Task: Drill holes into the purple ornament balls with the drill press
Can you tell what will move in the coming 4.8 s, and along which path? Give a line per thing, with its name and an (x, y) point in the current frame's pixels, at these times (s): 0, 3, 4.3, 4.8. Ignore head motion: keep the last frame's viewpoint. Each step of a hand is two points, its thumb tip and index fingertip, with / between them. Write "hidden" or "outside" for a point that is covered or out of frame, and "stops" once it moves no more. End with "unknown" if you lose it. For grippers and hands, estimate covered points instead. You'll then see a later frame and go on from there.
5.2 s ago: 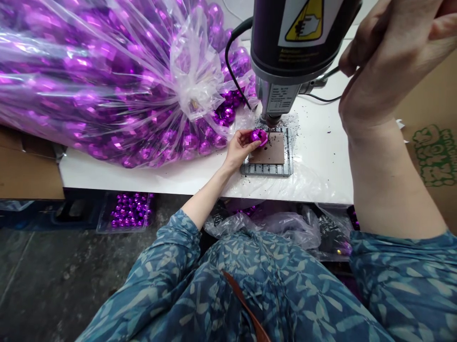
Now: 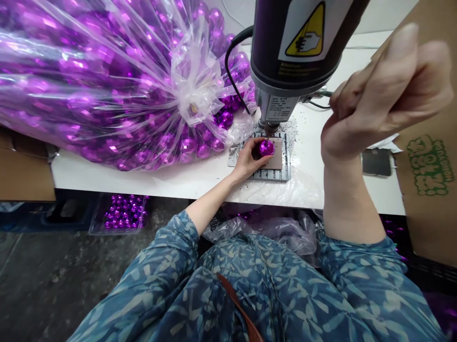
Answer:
purple ornament ball: (266, 148) (280, 193) hidden hidden
left hand: (272, 157)/(265, 141) (281, 211)/(292, 206) (258, 143)/(252, 135) (265, 156)/(258, 138)

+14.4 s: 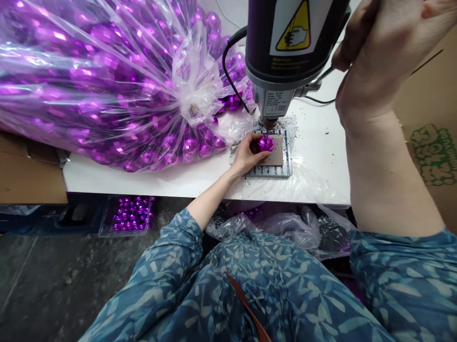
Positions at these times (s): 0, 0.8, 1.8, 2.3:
purple ornament ball: (266, 143) (267, 145) (267, 146) (274, 213)
left hand: (272, 153)/(262, 138) (273, 155)/(264, 138) (273, 155)/(264, 139) (274, 225)/(279, 213)

